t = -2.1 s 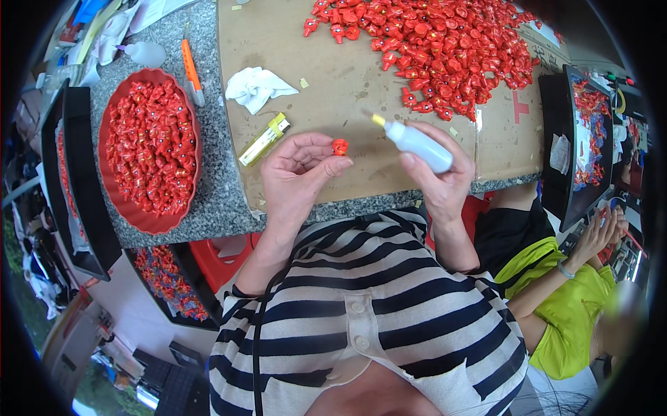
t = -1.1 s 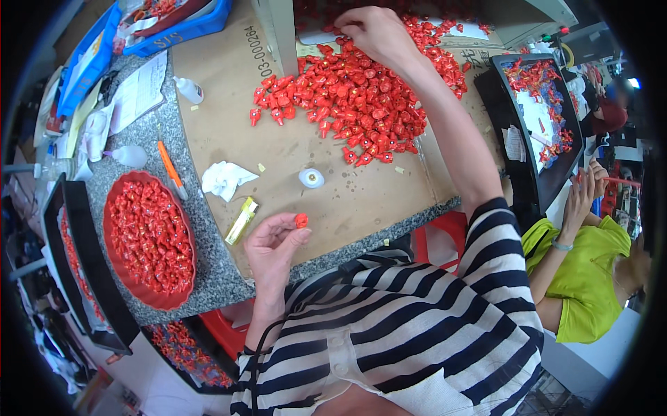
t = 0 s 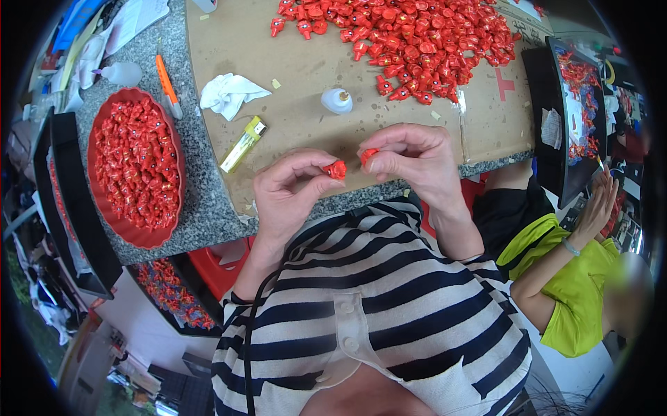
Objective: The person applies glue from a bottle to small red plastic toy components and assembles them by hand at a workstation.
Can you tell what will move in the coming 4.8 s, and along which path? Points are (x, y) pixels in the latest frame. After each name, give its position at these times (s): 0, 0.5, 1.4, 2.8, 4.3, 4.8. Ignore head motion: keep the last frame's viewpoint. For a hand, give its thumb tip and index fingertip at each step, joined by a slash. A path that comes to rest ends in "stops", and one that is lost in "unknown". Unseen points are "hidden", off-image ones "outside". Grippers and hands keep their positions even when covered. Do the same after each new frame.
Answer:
white glue bottle with yellow nozzle: (337, 100) (337, 100) (337, 100) (337, 100) (436, 125) (388, 151)
red plastic toy body: (369, 157) (351, 160) (352, 165) (349, 162) hidden hidden
red plastic toy head: hidden hidden hidden hidden (372, 118) (333, 152)
right hand: (371, 160)/(363, 143) (355, 163)/(349, 148) (353, 175)/(350, 157) (352, 170)/(345, 155) (412, 135)/(421, 108) (370, 163)/(379, 127)

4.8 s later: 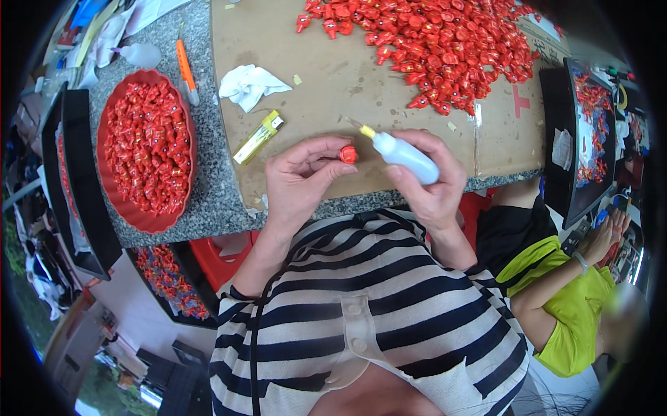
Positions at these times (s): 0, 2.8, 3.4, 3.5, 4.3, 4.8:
white glue bottle with yellow nozzle: (405, 158) (420, 159) (418, 159) (417, 160) (363, 95) (361, 95)
red plastic toy head: (348, 154) (338, 143) hidden hidden (327, 149) (321, 152)
right hand: (385, 168)/(397, 133) (399, 168)/(403, 141) (396, 168)/(400, 140) (396, 170)/(401, 142) (359, 110)/(364, 83) outside

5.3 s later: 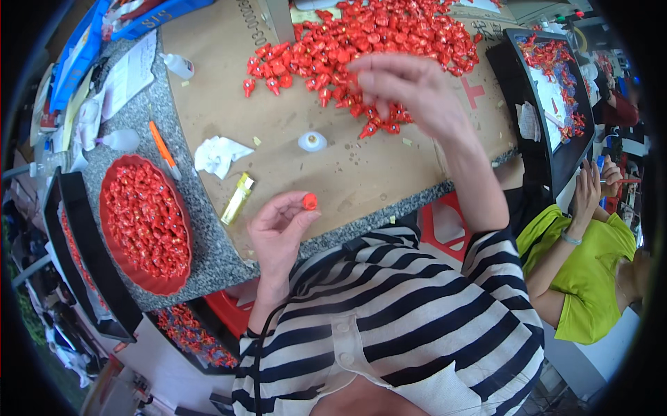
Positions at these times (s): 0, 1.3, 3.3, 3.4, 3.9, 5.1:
white glue bottle with yellow nozzle: (312, 141) (312, 141) (388, 146) (389, 144) (357, 166) (377, 192)
red plastic toy head: (310, 202) (334, 202) hidden hidden hidden hidden
red plastic toy head: (325, 97) (325, 97) (309, 105) (310, 105) (338, 196) (312, 189)
left hand: (311, 212)/(301, 195) (332, 208)/(327, 196) (319, 113)/(311, 95) (317, 113)/(310, 97) (336, 203)/(330, 184) (315, 196)/(313, 178)
right hand: (365, 76)/(354, 71) (343, 197)/(339, 188) (378, 155)/(390, 130) (377, 154)/(389, 129) (338, 180)/(347, 151) (363, 205)/(363, 181)

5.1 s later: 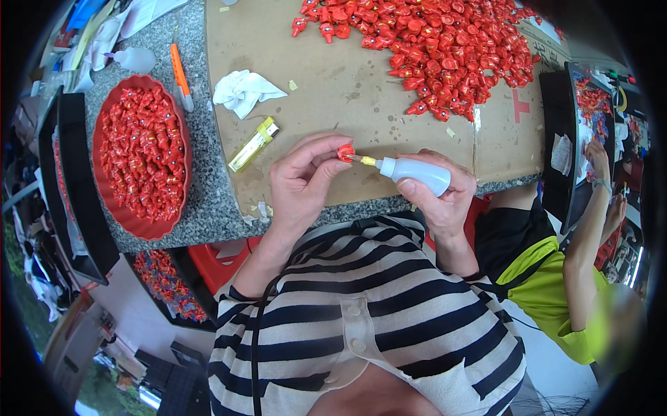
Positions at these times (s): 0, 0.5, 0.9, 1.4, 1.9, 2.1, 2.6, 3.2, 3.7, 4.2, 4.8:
white glue bottle with yellow nozzle: (417, 175) (418, 174) (417, 172) (422, 176) (422, 171) (426, 170) (426, 163) (434, 148) (351, 95) (348, 88) (348, 88)
red plastic toy head: (345, 153) (346, 152) (346, 152) (341, 149) (341, 149) (342, 150) (343, 149) (343, 147) (336, 149) (337, 147) (356, 164)
right hand: (396, 184)/(402, 159) (398, 182)/(403, 158) (398, 182)/(403, 158) (403, 185)/(406, 163) (404, 180)/(409, 159) (407, 178)/(411, 156) (408, 170)/(412, 149) (412, 157)/(419, 127) (351, 111)/(357, 80) outside (400, 161)/(384, 148)

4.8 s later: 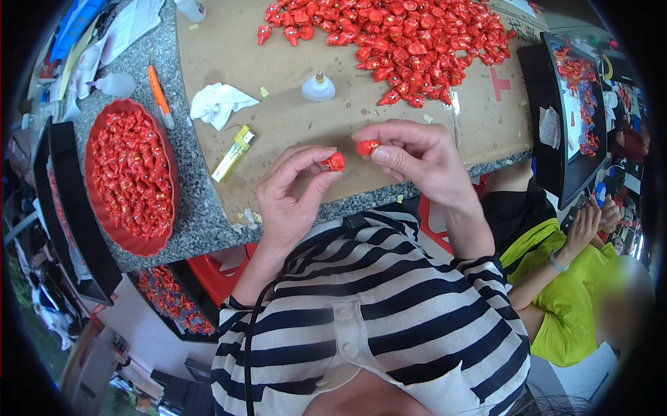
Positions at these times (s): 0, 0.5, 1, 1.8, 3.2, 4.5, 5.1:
white glue bottle with yellow nozzle: (318, 88) (318, 88) (318, 88) (318, 88) (381, 114) (393, 173) (397, 172)
red plastic toy head: (335, 162) (343, 172) (344, 171) (342, 174) hidden hidden hidden
red plastic toy body: (368, 148) (355, 164) (355, 164) (349, 167) hidden hidden hidden
red plastic toy head: (291, 34) (291, 34) (291, 34) (291, 34) (292, 48) (318, 162) (318, 161)
left hand: (333, 171)/(326, 151) (340, 180)/(341, 160) (335, 179)/(339, 157) (330, 178)/(342, 164) (298, 54)/(285, 45) (321, 171)/(315, 151) (319, 171)/(314, 149)
right hand: (376, 153)/(359, 142) (363, 166)/(354, 149) (360, 170)/(352, 151) (353, 173)/(346, 158) (370, 126)/(382, 95) (373, 186)/(376, 157) (377, 184)/(379, 157)

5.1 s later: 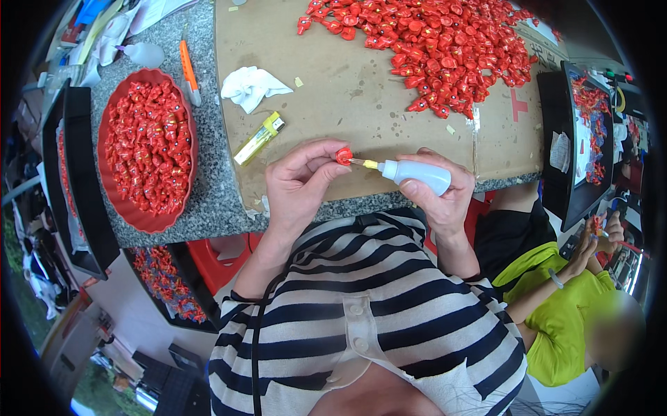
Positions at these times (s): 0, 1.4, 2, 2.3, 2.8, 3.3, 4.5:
white glue bottle with yellow nozzle: (418, 176) (422, 171) (420, 166) (420, 139) (361, 96) stops
red plastic toy head: (343, 156) (343, 154) (348, 154) (343, 153) (330, 154) (335, 157) (367, 161)
left hand: (342, 166)/(340, 144) (342, 165)/(340, 143) (346, 165)/(345, 141) (341, 165)/(338, 143) (326, 166)/(324, 146) (331, 167)/(326, 147) (364, 174)/(364, 149)
right hand: (398, 185)/(402, 159) (403, 181)/(407, 155) (401, 175)/(406, 151) (401, 151)/(409, 120) (377, 109)/(385, 72) outside (410, 139)/(399, 133)

